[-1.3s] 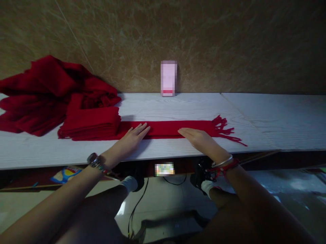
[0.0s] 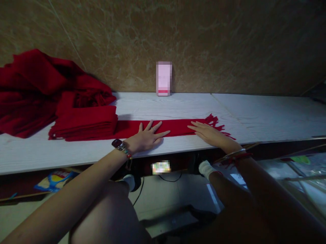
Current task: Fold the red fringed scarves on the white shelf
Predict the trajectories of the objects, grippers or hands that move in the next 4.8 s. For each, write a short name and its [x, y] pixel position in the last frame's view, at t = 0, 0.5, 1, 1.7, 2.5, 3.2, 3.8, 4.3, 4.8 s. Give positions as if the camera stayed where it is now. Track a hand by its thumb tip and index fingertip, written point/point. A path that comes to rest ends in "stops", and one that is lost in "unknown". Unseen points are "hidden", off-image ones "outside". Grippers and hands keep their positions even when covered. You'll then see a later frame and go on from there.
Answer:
left hand: [162, 139]/[168, 132] [163, 140]/[170, 135] [163, 142]/[170, 137] [164, 132]/[163, 123] [183, 130]/[182, 123] [181, 129]/[181, 123] stops
right hand: [194, 132]/[185, 127] [187, 127]/[182, 120] [193, 130]/[188, 123] [188, 128]/[183, 121] [205, 117]/[203, 123] [208, 113]/[205, 117] [216, 116]/[214, 119] [207, 116]/[204, 120] [208, 113]/[204, 114]

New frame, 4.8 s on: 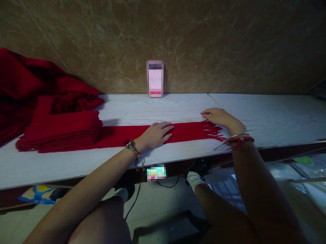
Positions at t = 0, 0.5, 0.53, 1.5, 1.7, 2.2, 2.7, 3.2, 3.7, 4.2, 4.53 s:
left hand: [172, 135]/[173, 128] [172, 135]/[173, 128] [172, 135]/[173, 128] [147, 115]/[144, 109] [148, 117]/[146, 110] [148, 118]/[146, 112] [152, 118]/[150, 115] [162, 128]/[163, 121] [156, 134]/[158, 125] stops
right hand: [204, 116]/[199, 116] [207, 117]/[204, 118] [205, 116]/[201, 116] [163, 81]/[163, 68] [162, 79]/[161, 68] [163, 81]/[165, 70] [171, 116]/[169, 108] [185, 129]/[181, 122] [204, 126]/[201, 121] [168, 136]/[164, 127] [181, 129]/[175, 122]

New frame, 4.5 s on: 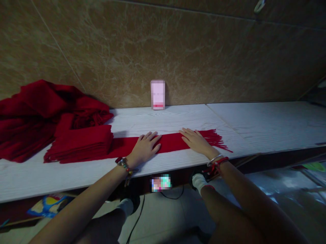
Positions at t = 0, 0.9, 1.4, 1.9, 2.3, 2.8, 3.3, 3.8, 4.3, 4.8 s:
left hand: [160, 144]/[160, 136] [150, 134]/[149, 131] [149, 134]/[149, 131] [150, 134]/[151, 130] [160, 148]/[162, 137] [162, 150]/[161, 135] [162, 149]/[161, 135] [161, 150]/[161, 135] [161, 150]/[159, 135] [101, 131]/[101, 122]
right hand: [183, 138]/[178, 132] [162, 142]/[159, 134] [187, 135]/[184, 129] [179, 135]/[176, 128] [183, 140]/[178, 133] [189, 134]/[187, 127] [179, 143]/[174, 135] [193, 137]/[190, 130] [171, 148]/[167, 138] [151, 140]/[146, 136]

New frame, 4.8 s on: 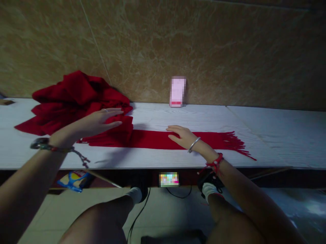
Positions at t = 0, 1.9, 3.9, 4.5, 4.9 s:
red fringed scarf: [113, 130] [112, 122] [154, 137] [159, 135] [159, 136]
left hand: [124, 121]/[123, 113] [124, 109]/[127, 112] [111, 122]/[109, 121] [160, 143]/[166, 137] [155, 139]/[168, 136]
right hand: [168, 136]/[163, 131] [120, 129]/[132, 102] [211, 132]/[209, 128] [209, 133]/[207, 131] [216, 135]/[211, 125]

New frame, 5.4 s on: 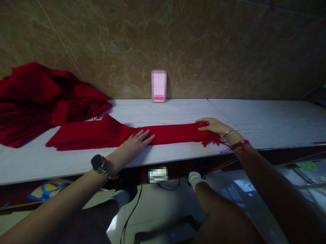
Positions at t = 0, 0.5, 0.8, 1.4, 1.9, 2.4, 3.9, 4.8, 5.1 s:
left hand: [138, 142]/[153, 136] [140, 143]/[156, 136] [142, 142]/[156, 136] [140, 143]/[154, 136] [165, 137]/[165, 130] [181, 135]/[182, 126] [178, 134]/[179, 129] stops
right hand: [197, 129]/[193, 123] [200, 130]/[195, 122] [203, 131]/[201, 120] [203, 131]/[200, 123] [213, 137]/[205, 136] [204, 128]/[200, 129] [194, 123]/[191, 124] [197, 127]/[196, 130] [211, 126]/[212, 130]

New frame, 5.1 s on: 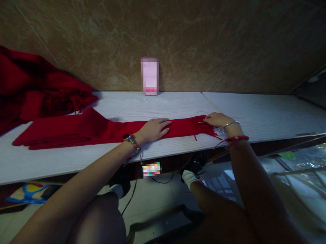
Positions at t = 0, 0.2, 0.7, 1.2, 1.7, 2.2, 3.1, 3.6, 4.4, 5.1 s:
right hand: [203, 120]/[205, 124] [207, 118]/[206, 120] [198, 123]/[197, 128] [207, 116]/[204, 120] [204, 122]/[206, 126] [196, 125]/[193, 129] [214, 125]/[214, 129] [196, 135]/[193, 131] [213, 131]/[212, 130] [200, 130]/[195, 128]

